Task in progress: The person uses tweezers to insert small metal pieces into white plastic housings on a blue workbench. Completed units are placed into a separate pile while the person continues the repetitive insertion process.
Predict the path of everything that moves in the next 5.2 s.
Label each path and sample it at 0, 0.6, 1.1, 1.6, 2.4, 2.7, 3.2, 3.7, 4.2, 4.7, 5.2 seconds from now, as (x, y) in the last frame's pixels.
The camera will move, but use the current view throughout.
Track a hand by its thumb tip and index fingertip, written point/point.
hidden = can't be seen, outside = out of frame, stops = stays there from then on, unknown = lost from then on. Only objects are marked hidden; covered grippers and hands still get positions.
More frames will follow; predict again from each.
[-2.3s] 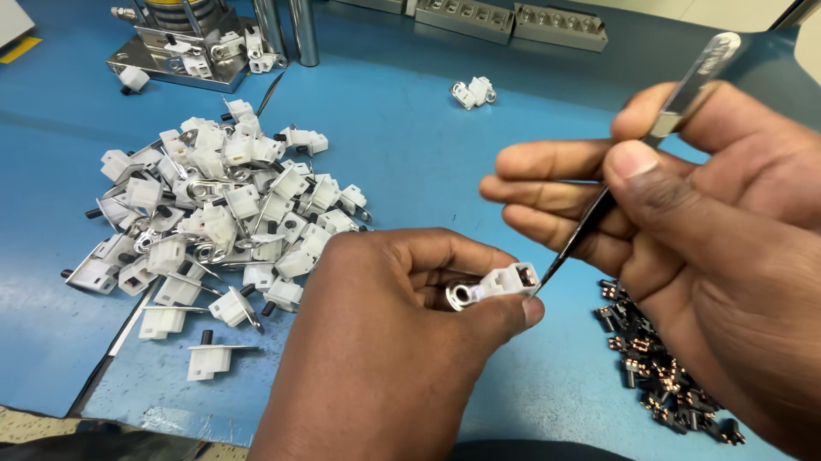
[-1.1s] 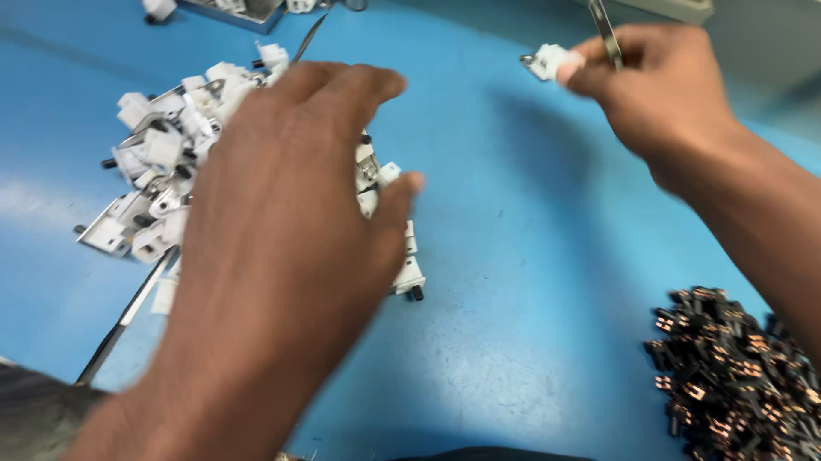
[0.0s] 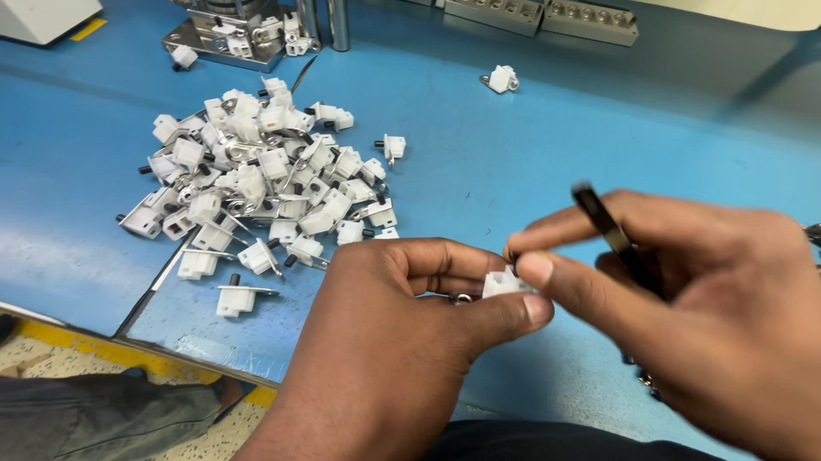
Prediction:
metal tweezers: (618, 243) (641, 129) (593, 130) (533, 74) (643, 256) (661, 256) (632, 195) (639, 147) (594, 215) (591, 203) (556, 252)
white plastic housing with metal tab: (504, 286) (510, 279) (491, 271) hidden hidden hidden hidden hidden hidden hidden hidden
white plastic housing with metal tab: (507, 77) (507, 77) (507, 77) (513, 86) (501, 296) (491, 300) (511, 237) (507, 236) (500, 240) (486, 241) (463, 265)
small black and copper insert: (513, 260) (528, 272) hidden hidden hidden hidden hidden hidden hidden hidden hidden
small black and copper insert: hidden hidden hidden hidden hidden hidden hidden (546, 208) (521, 225) (496, 241) (473, 256)
left hand: (539, 308)/(510, 301) (540, 305)/(516, 295) (519, 280)/(490, 271) (355, 178)/(348, 135) (531, 304)/(514, 324) (532, 312)/(506, 315) (543, 253)/(517, 263) (534, 251)/(508, 265) (532, 256)/(507, 270) (511, 258)/(484, 271) (490, 279)/(458, 292)
right hand: (565, 275)/(548, 244) (637, 131)/(621, 126) (548, 191)/(549, 186) (523, 102)/(531, 105) (622, 293)/(628, 279) (631, 289)/(642, 284) (542, 217)/(541, 215) (552, 186)/(547, 171) (535, 225)/(535, 210) (525, 215)/(529, 191) (495, 279)/(475, 242)

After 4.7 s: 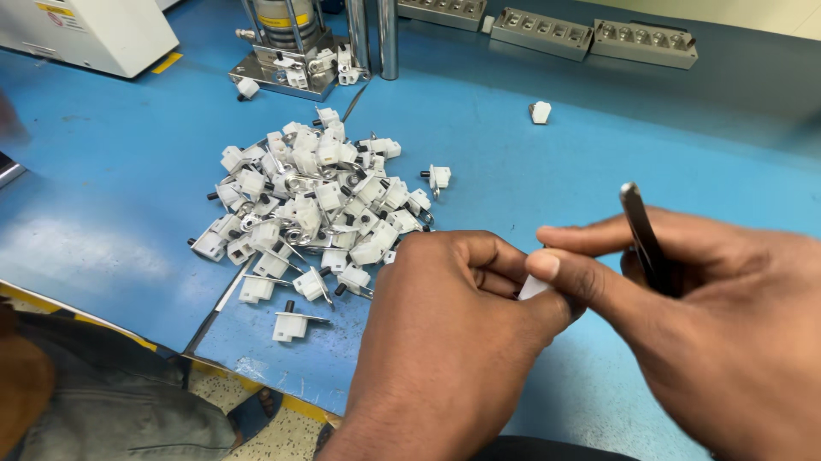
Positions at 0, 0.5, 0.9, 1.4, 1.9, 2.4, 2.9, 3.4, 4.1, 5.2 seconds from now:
metal tweezers: (648, 250) (607, 308) (638, 203) (653, 168) (611, 138) (600, 155) (570, 122) (708, 298) (729, 280) (700, 256)
white plastic housing with metal tab: (535, 286) (509, 308) (513, 292) (553, 287) (461, 241) hidden hidden hidden hidden hidden
white plastic housing with metal tab: (540, 113) (540, 113) (540, 113) (540, 113) (540, 113) (540, 113) (545, 144) (552, 389) outside (604, 412)
small black and copper insert: (545, 284) (520, 298) (513, 284) hidden hidden hidden hidden hidden hidden hidden
small black and copper insert: hidden hidden hidden hidden hidden hidden hidden hidden (570, 300) (568, 325)
left hand: (560, 305)/(530, 313) (537, 323)/(503, 333) (531, 317)/(507, 319) (560, 317)/(530, 315) (477, 249)/(468, 231) (444, 229)/(435, 178) (549, 298)/(534, 248) (563, 392)/(524, 350) (605, 366)/(585, 343) (600, 355)/(589, 336)
right hand: (574, 257)/(580, 231) (542, 323)/(522, 283) (604, 165)/(554, 169) (606, 160)/(587, 144) (608, 117)/(600, 109) (585, 182)/(582, 187) (529, 145)/(549, 145) (641, 328)/(657, 322) (607, 279)/(600, 263) (599, 270)/(586, 246)

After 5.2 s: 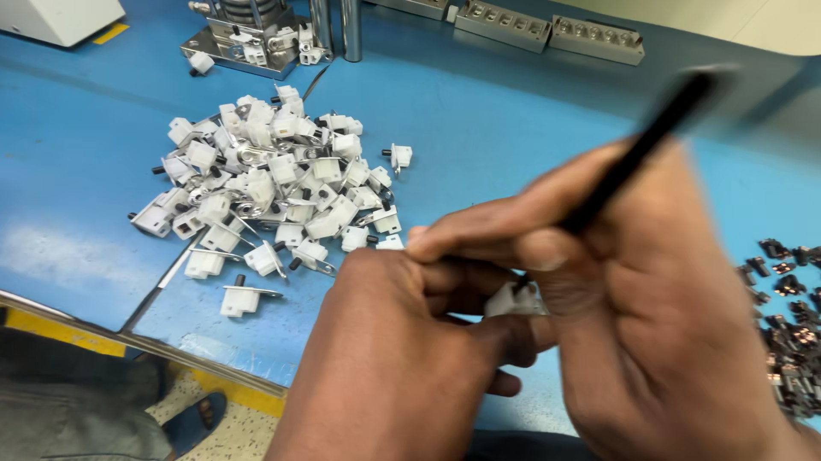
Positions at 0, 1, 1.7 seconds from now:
metal tweezers: (616, 179) (584, 270) (530, 208)
left hand: (546, 313)/(538, 299) (393, 250)/(392, 231) (389, 264)/(356, 177)
right hand: (537, 216)/(527, 197) (544, 291)/(547, 278) (423, 153)/(447, 124)

